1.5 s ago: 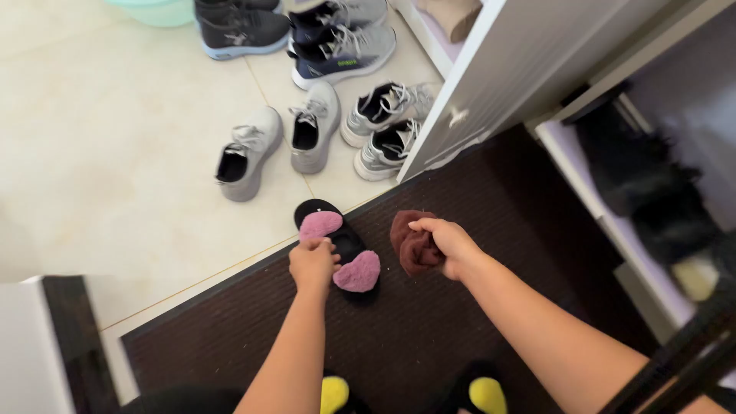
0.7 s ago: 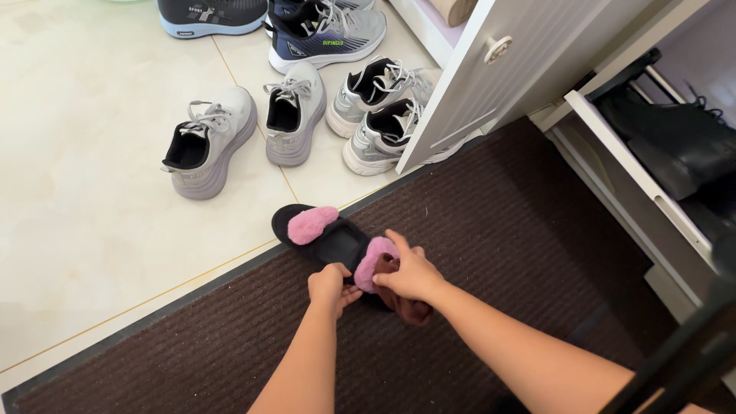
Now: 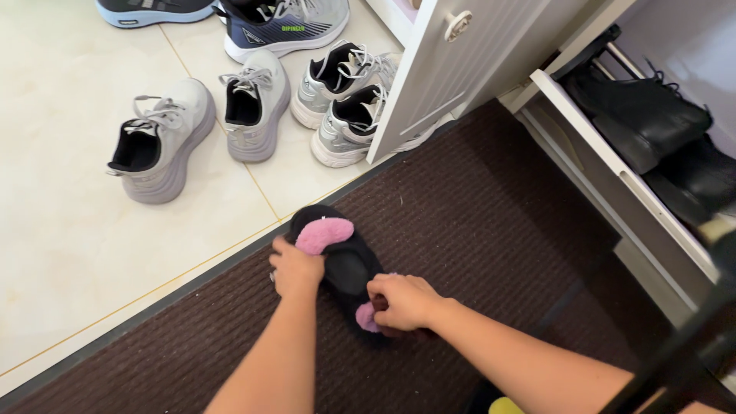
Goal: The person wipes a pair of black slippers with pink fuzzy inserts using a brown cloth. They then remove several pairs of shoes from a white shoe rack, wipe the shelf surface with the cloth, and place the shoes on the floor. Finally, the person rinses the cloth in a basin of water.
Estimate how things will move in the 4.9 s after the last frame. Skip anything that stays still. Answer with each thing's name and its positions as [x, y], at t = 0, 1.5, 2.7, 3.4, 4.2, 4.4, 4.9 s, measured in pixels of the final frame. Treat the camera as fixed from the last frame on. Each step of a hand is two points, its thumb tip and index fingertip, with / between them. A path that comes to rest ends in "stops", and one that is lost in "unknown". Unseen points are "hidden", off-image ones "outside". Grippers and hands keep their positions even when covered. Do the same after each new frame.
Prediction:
brown cloth: [382, 306] [499, 192] [428, 231] [493, 212] [521, 172] [559, 178] [537, 176]
black slipper with pink fuzzy heart: [359, 290] [436, 201] [423, 182] [426, 191] [444, 205] [449, 206] [430, 187]
black slipper with pink fuzzy heart: [327, 241] [301, 262] [320, 260] stops
left hand: [325, 256]/[276, 239] [323, 212]/[293, 192] [387, 142]/[440, 156] [425, 174]/[424, 162] [499, 199]/[493, 194] [494, 190]/[485, 190] [485, 212]/[484, 194]
right hand: [377, 319]/[379, 305] [483, 191]/[491, 191] [432, 249]/[425, 207] [508, 217]/[500, 179] [529, 200]/[519, 158] [569, 189]/[560, 154] [556, 193]/[528, 172]

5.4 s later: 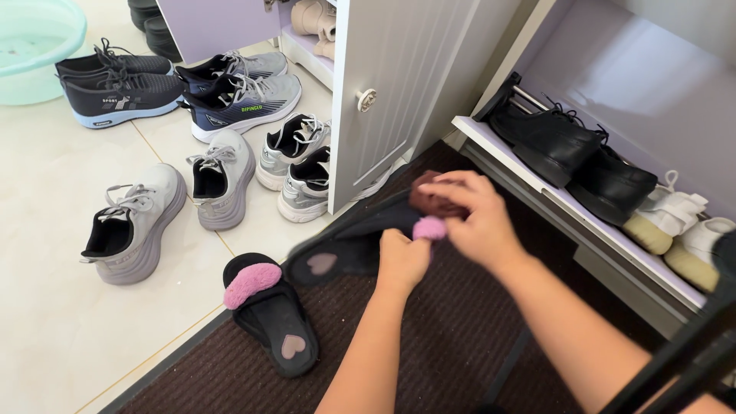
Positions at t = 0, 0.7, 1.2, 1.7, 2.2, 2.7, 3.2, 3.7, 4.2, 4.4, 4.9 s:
brown cloth: [435, 198] [439, 219] [433, 261] [435, 261] [426, 255] [461, 198] [449, 175] [440, 176] [428, 188] [416, 189] [461, 189]
black slipper with pink fuzzy heart: [363, 238] [392, 227] [358, 221] [336, 210] [343, 204] [369, 257] [428, 251] [418, 243] [415, 245] [417, 246] [394, 267]
left hand: [432, 227]/[419, 245] [355, 194]/[392, 194] [323, 211]/[338, 192] [304, 206]/[316, 184] [317, 174]/[342, 160] [418, 276]/[399, 269] [448, 302]/[440, 292] [435, 301]/[436, 295] [431, 296]/[435, 293] [433, 300]/[438, 295] [404, 237]/[390, 241]
right hand: [451, 219]/[427, 188] [447, 226]/[432, 201] [436, 264]/[426, 246] [436, 266]/[424, 252] [425, 256]/[420, 238] [464, 194]/[460, 163] [455, 192]/[448, 173] [448, 187]/[438, 170] [436, 199]/[427, 185] [429, 200]/[418, 185] [470, 179]/[460, 164]

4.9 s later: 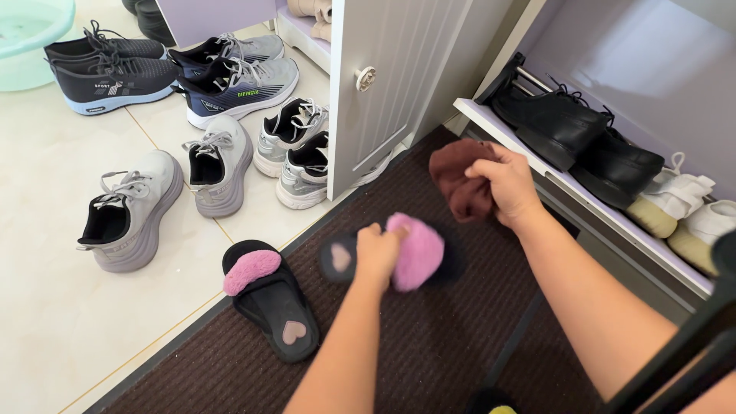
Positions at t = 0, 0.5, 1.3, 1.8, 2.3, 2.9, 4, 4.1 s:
brown cloth: [462, 177] [416, 214] [424, 276] [416, 261] [386, 201] [358, 245] [457, 177] [433, 182]
black slipper with pink fuzzy heart: [393, 255] [374, 216] [332, 262] [308, 290] stops
black slipper with pink fuzzy heart: [270, 299] [270, 299] [270, 299] [244, 291] [207, 263] [351, 222] [364, 202] [365, 209]
left hand: [403, 226]/[388, 230] [372, 195]/[386, 199] [312, 253]/[321, 250] [238, 266]/[252, 273] [241, 213]/[256, 203] [325, 185]/[361, 187] [430, 222]/[415, 222] [432, 227]/[422, 225]
right hand: [472, 167]/[462, 151] [428, 215]/[411, 196] [425, 270]/[415, 255] [416, 257]/[409, 238] [403, 180]/[378, 182] [365, 251]/[350, 235] [450, 175]/[449, 157] [433, 189]/[426, 172]

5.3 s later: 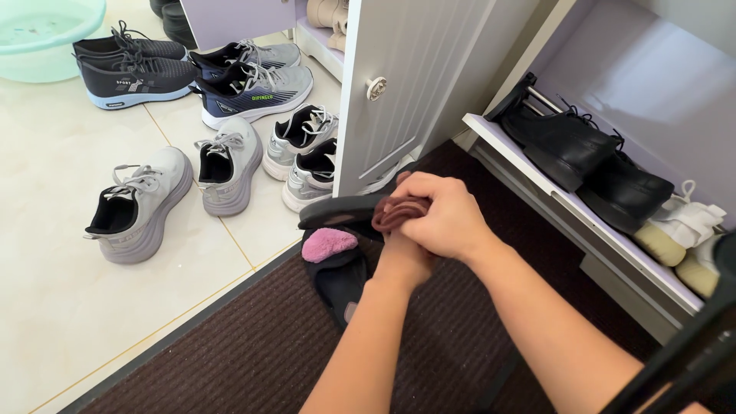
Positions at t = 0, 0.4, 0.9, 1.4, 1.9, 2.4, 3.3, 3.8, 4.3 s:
brown cloth: [398, 210] [480, 184] [410, 235] [367, 226] [328, 185] [377, 217] [360, 215] [371, 202] [326, 254]
black slipper with pink fuzzy heart: [360, 213] [393, 211] [381, 203] [333, 208] [279, 178] [294, 211] [281, 198] [247, 193] [229, 182]
left hand: [437, 238]/[434, 205] [431, 227]/[428, 219] [353, 186]/[374, 184] [279, 191]/[305, 167] [242, 179]/[255, 156] [247, 201]/[261, 182] [253, 201]/[327, 194] [221, 196]/[279, 175] [201, 179]/[261, 163]
right hand: [411, 218]/[403, 198] [485, 179]/[486, 161] [402, 238]/[401, 223] [375, 255]/[366, 219] [352, 214]/[329, 184] [360, 233]/[377, 210] [338, 174]/[344, 188] [346, 156]/[359, 175] [332, 239]/[324, 231]

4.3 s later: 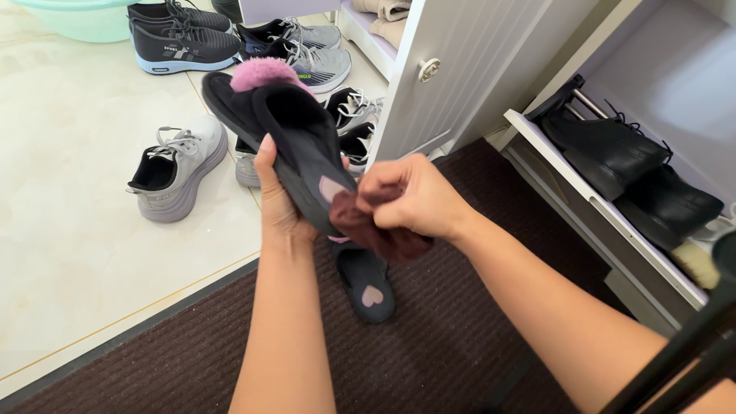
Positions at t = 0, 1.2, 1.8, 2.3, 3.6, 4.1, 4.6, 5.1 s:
brown cloth: [375, 230] [399, 294] [369, 259] [408, 263] [413, 266] [405, 274] [427, 278] [428, 288]
black slipper with pink fuzzy heart: [363, 276] [363, 276] [356, 262] [380, 261] [395, 241] [379, 241] [383, 244] [396, 249]
black slipper with pink fuzzy heart: [287, 147] [282, 231] [265, 310] [277, 306] [336, 273] [332, 277] [334, 276] [356, 287]
left hand: [265, 140]/[318, 133] [293, 244]/[300, 238] [257, 308]/[182, 323] [254, 309]/[230, 310] [356, 270]/[331, 266] [291, 274]/[274, 281] [310, 274]/[294, 287] [335, 288]/[318, 289]
right hand: [382, 216]/[375, 206] [375, 268]/[380, 275] [379, 270]/[374, 269] [410, 244]/[410, 242] [417, 240]/[414, 242] [406, 251]/[398, 237] [423, 253]/[423, 231] [429, 260]/[443, 240]

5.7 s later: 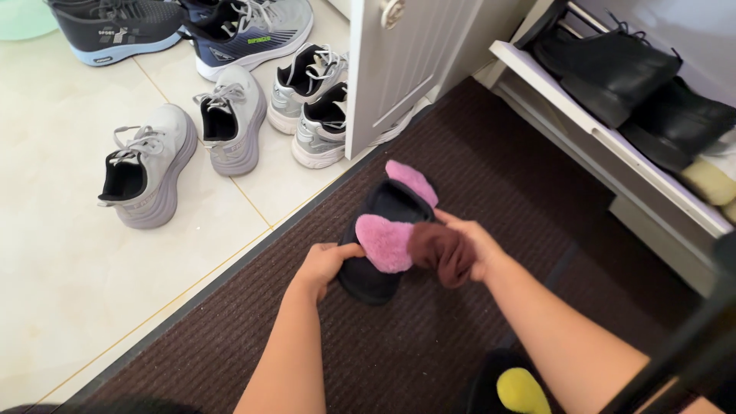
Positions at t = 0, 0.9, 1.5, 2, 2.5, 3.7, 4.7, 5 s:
brown cloth: [442, 252] hidden hidden outside outside outside hidden hidden
black slipper with pink fuzzy heart: [403, 205] hidden hidden outside outside outside hidden hidden
black slipper with pink fuzzy heart: [379, 253] hidden hidden outside outside outside hidden hidden

